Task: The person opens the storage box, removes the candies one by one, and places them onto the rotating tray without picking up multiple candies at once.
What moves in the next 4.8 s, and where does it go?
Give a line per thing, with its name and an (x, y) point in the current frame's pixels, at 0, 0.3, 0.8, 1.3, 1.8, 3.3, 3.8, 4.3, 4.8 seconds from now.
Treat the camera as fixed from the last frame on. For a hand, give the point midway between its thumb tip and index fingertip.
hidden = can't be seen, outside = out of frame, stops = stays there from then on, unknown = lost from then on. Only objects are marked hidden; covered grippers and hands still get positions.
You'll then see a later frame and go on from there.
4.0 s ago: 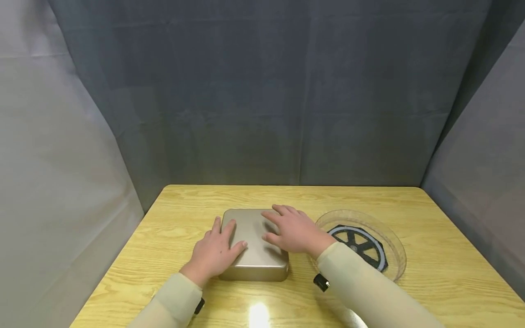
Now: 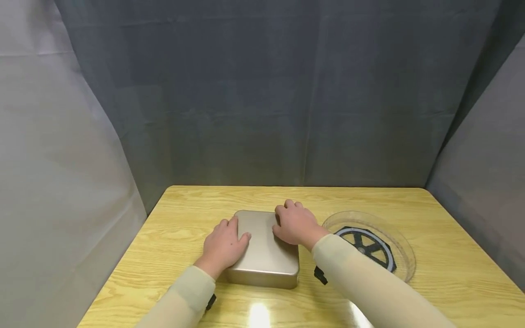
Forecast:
square metal tin lid: (264, 242) (264, 242) (264, 241) (264, 241) (265, 241) (264, 241) (267, 241) (253, 240) (226, 240)
left hand: (251, 223) (248, 223) (246, 225) (246, 225) (246, 227) (245, 225) (246, 225) (235, 225) (211, 227)
right hand: (283, 217) (294, 219) (298, 223) (299, 227) (298, 227) (295, 230) (299, 224) (288, 224) (262, 224)

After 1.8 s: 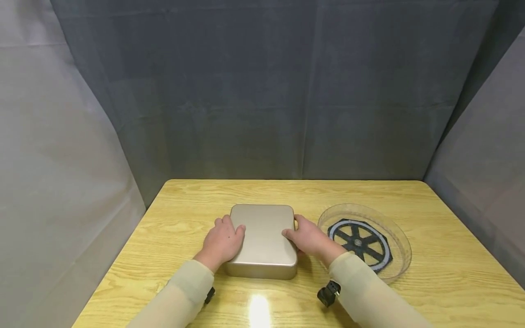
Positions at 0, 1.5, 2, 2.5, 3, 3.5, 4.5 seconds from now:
square metal tin lid: (262, 234) (261, 234) (264, 234) (250, 233) (223, 233) (194, 232) (181, 241)
left hand: (244, 220) (243, 218) (244, 219) (233, 219) (208, 220) (182, 221) (170, 230)
right hand: (295, 221) (292, 223) (296, 217) (285, 218) (260, 217) (232, 218) (214, 232)

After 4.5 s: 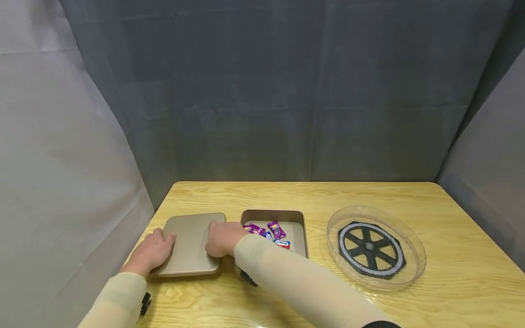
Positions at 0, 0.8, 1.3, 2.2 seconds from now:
left hand: (178, 232) (180, 239) (188, 233) (251, 231)
right hand: (222, 234) (224, 251) (225, 243) (277, 230)

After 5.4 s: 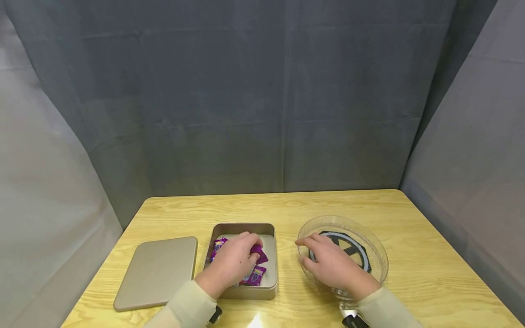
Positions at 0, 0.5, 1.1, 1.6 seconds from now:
purple wrapped candy: (259, 254) (273, 253) (289, 259) (298, 257)
left hand: (268, 249) (278, 251) (294, 256) (296, 253)
right hand: (304, 248) (297, 248) (291, 254) (302, 255)

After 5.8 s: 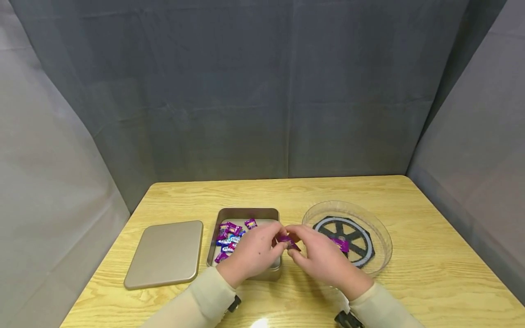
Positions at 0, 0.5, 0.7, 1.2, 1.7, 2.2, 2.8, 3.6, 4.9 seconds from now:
purple wrapped candy: (286, 240) (291, 240) (301, 240) (338, 234) (340, 233) (348, 237) stops
small pink and white wrapped candy: hidden hidden hidden hidden hidden hidden (251, 260) (252, 257) (287, 247)
left hand: (293, 239) (298, 240) (295, 240) (286, 239) (279, 240) (272, 242) (262, 250) (261, 256) (287, 243)
right hand: (292, 238) (298, 238) (308, 239) (343, 229) (347, 230) (341, 230) (321, 233) (313, 236) (294, 243)

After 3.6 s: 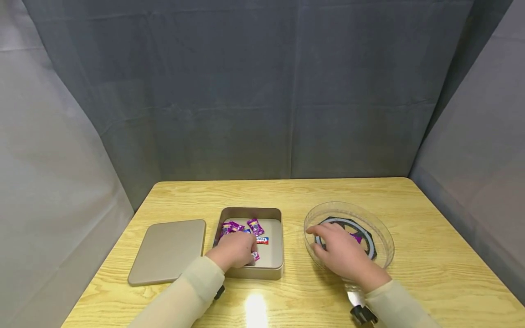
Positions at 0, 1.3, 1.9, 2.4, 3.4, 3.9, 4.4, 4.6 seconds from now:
small pink and white wrapped candy: (254, 256) (289, 246) (297, 248) (328, 245) hidden hidden hidden hidden
left hand: (262, 255) (289, 242) (296, 245) (279, 245) (254, 241) (250, 240) (250, 243) (253, 238)
right hand: (315, 236) (296, 242) (304, 248) (333, 244) (329, 242) (318, 244) stops

